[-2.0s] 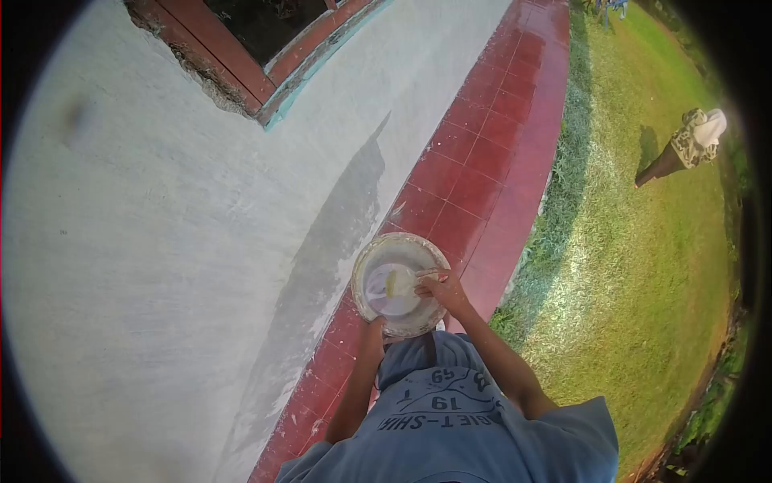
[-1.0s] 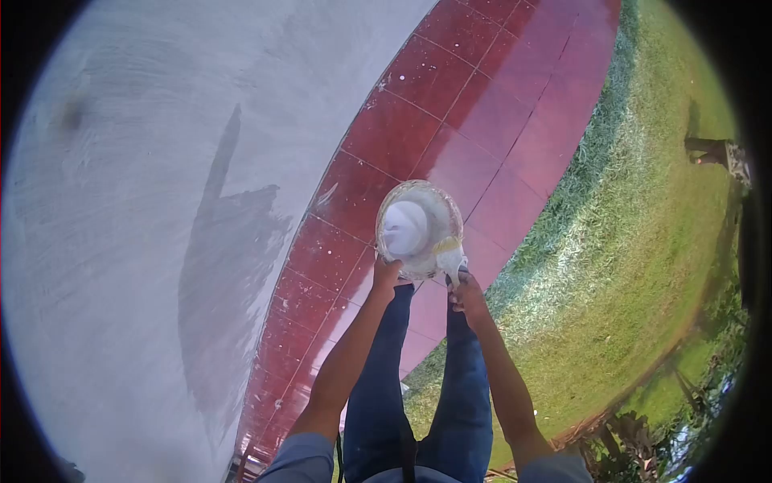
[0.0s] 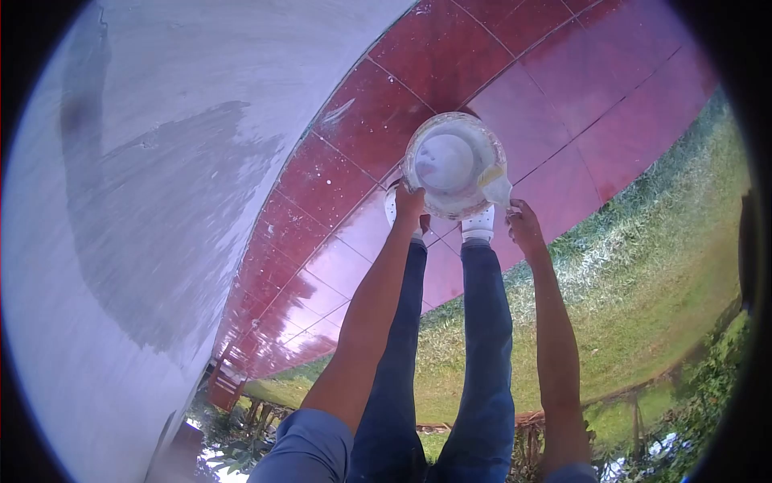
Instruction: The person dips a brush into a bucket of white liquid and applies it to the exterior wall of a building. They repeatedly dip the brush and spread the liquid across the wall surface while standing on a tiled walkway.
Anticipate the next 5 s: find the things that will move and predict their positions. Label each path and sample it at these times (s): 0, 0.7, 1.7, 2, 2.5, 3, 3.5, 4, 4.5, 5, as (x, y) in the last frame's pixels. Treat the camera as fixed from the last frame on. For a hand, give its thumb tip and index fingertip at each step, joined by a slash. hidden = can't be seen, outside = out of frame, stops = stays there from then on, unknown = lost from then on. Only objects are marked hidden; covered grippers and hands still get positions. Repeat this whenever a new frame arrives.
paint-stained round bucket: (456, 165) (362, 207) (300, 263) (321, 269) (324, 271) (328, 277) (354, 260) (352, 289) (345, 304) (308, 319)
wide white paintbrush: (497, 190) (379, 219) (96, 146) (104, 79) (107, 60) hidden (122, 273) (121, 210) (132, 138) (122, 208)
left hand: (423, 191)/(413, 175) (334, 263)/(329, 243) (295, 310)/(289, 288) (311, 318)/(303, 299) (315, 319)/(306, 301) (317, 326)/(308, 307) (334, 323)/(325, 304) (342, 338)/(335, 323) (337, 351)/(333, 336) (305, 358)/(302, 342)
right hand: (509, 214)/(505, 205) (408, 242)/(405, 221) (134, 217)/(122, 162) (142, 94)/(154, 49) (130, 145)/(126, 74) unknown

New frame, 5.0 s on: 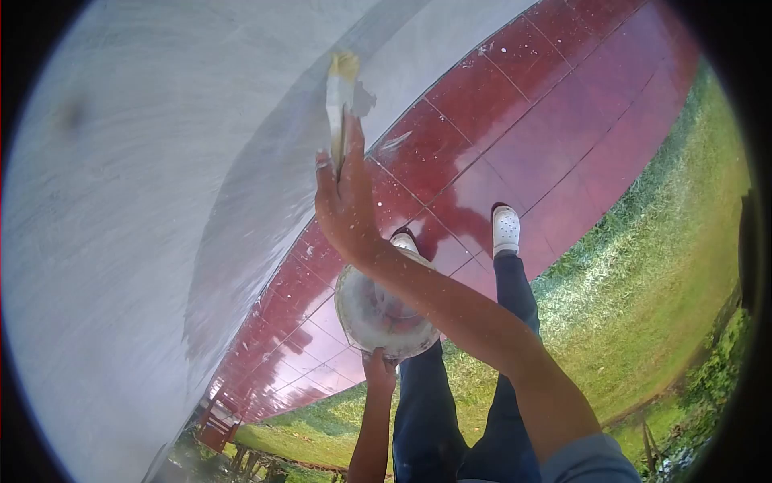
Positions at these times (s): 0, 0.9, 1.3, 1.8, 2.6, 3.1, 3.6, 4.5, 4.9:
paint-stained round bucket: (385, 309) (388, 300) (393, 301) (391, 299) (387, 302) (378, 306) (368, 308) stops
wide white paintbrush: (340, 103) (400, 101) (386, 79) (398, 116) (372, 134) (351, 131) (331, 163) (332, 170) (317, 157)
left hand: (384, 348)/(374, 335) (383, 342)/(372, 331) (388, 342)/(376, 331) (387, 341)/(376, 330) (385, 345)/(376, 334) (378, 349)/(369, 337) (368, 347)/(362, 337) stops
right hand: (324, 158)/(354, 112) (414, 132)/(407, 116) (420, 122)/(410, 95) (414, 137)/(406, 121) (390, 150)/(390, 135) (361, 150)/(360, 144) (348, 182)/(353, 197) (347, 193)/(352, 207) (337, 171)/(338, 176)

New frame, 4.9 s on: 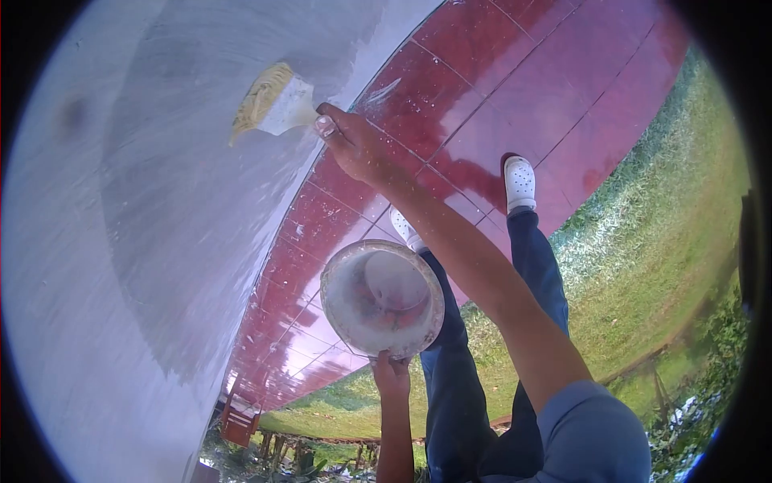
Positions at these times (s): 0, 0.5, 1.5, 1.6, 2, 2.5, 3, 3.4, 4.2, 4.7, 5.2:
paint-stained round bucket: (381, 299) (383, 300) (399, 283) (399, 282) (399, 288) (401, 291) (400, 297) (403, 296) (423, 472) outside outside
wide white paintbrush: (283, 105) (376, 43) outside outside (419, 30) outside outside (406, 13) (657, 428) hidden hidden
left hand: (389, 351)/(378, 337) (392, 352)/(379, 339) (406, 342)/(389, 328) (407, 341)/(390, 326) (411, 350)/(390, 334) (411, 354)/(394, 338) (411, 357)/(389, 341) (414, 356)/(397, 339) outside/(427, 482) outside outside
right hand: (316, 119)/(319, 128) (398, 58)/(403, 83) outside/(504, 24) outside/(473, 0) (433, 43)/(439, 65) outside/(437, 5) outside (431, 30)/(440, 60) (653, 434)/(621, 449) unknown

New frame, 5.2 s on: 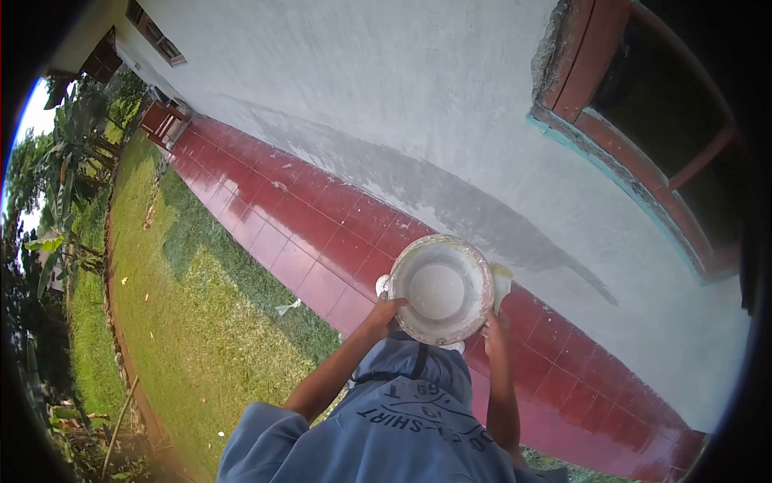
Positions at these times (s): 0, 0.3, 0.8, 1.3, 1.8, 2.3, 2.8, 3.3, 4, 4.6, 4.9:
paint-stained round bucket: (440, 290) (409, 268) (321, 203) (284, 186) (279, 169) (289, 143) (285, 138) (253, 146) (258, 152) (302, 174) (340, 208)
wide white paintbrush: (499, 285) (473, 264) (392, 180) (287, 189) (282, 183) (279, 151) (284, 138) (245, 151) (258, 156) (327, 177) (402, 238)
left hand: (408, 301)/(410, 295) (376, 286)/(382, 283) (301, 221)/(309, 212) (272, 209)/(273, 201) (267, 192)/(269, 188) (272, 165)/(272, 159) (264, 154)/(271, 150) (233, 156)/(243, 152) (237, 162)/(248, 161) (277, 178)/(286, 174) (309, 211)/(317, 208)
right hand: (487, 308)/(487, 303) (458, 287)/(459, 283) (394, 199)/(392, 200) (296, 190)/(303, 189) (290, 183)/(295, 176) (283, 152)/(286, 150) (280, 146)/(283, 140) (242, 151)/(245, 150) (260, 160)/(265, 159) (328, 196)/(331, 190) (397, 254)/(400, 250)

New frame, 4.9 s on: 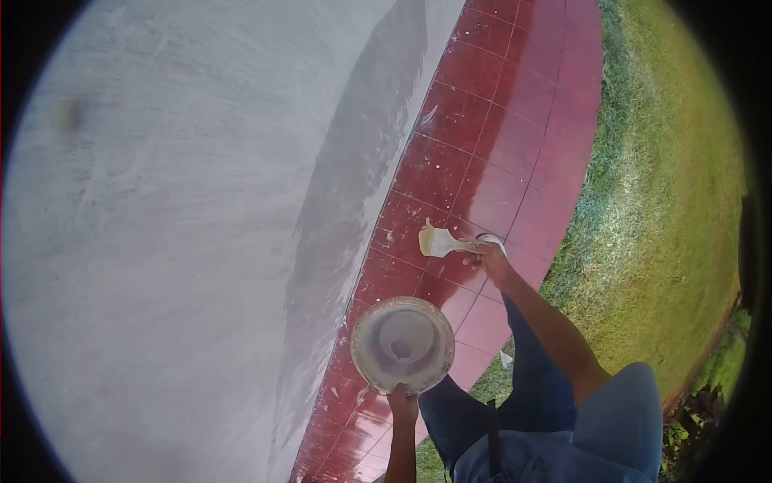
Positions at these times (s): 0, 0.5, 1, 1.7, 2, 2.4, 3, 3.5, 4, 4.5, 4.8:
paint-stained round bucket: (402, 345) (415, 321) (424, 311) (420, 315) (417, 318) (413, 327) (408, 329) stops
wide white paintbrush: (442, 243) (398, 217) (376, 212) (371, 230) (377, 227) (368, 249) (360, 266) (346, 296) (348, 295) (349, 299) (368, 275)
left hand: (416, 392)/(409, 381) (417, 349)/(411, 345) (421, 333)/(414, 329) (421, 339)/(413, 335) (417, 342)/(410, 338) (413, 348)/(408, 345) (413, 350)/(407, 346) (414, 355)/(410, 352) (413, 351)/(412, 349) (419, 360)/(411, 356) (413, 352)/(408, 350)
right hand: (472, 246)/(461, 242) (406, 228)/(403, 224) (393, 223)/(387, 216) (389, 238)/(382, 233) (388, 241)/(384, 237) (374, 255)/(375, 257) (367, 273)/(370, 278) (352, 303)/(355, 306) (359, 299)/(360, 305) (358, 302)/(356, 305) (374, 283)/(375, 284)

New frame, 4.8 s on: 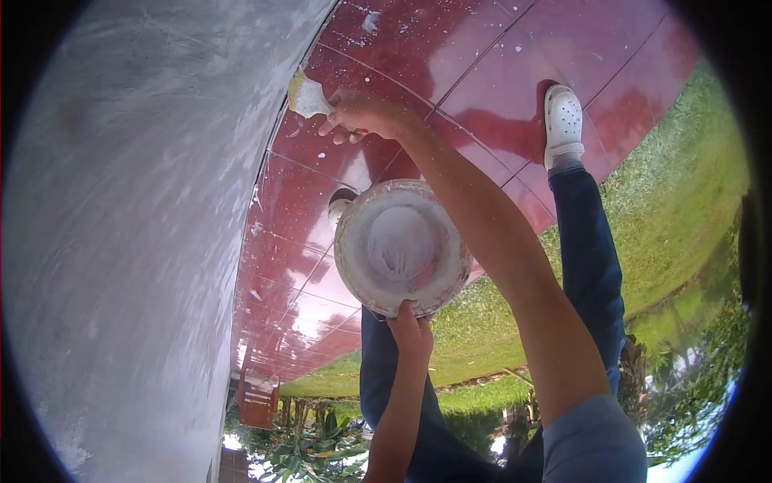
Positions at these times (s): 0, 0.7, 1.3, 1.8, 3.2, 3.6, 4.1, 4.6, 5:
paint-stained round bucket: (403, 249) (423, 226) (422, 222) (424, 221) (442, 197) (444, 196) (432, 201) (410, 202) (408, 195)
wide white paintbrush: (310, 98) outside outside outside (445, 188) (418, 202) (414, 230) (427, 143) outside
left hand: (416, 301)/(398, 285) (433, 285)/(413, 269) (442, 286)/(434, 272) (433, 279)/(410, 263) (451, 260)/(426, 241) (447, 259)/(425, 242) (443, 264)/(418, 246) (433, 266)/(404, 248) (430, 258)/(402, 243)
right hand: (327, 121)/(329, 123) outside outside outside/(388, 7) (462, 215)/(464, 200) (433, 239)/(437, 218) (435, 245)/(427, 232) (475, 142)/(452, 137) outside

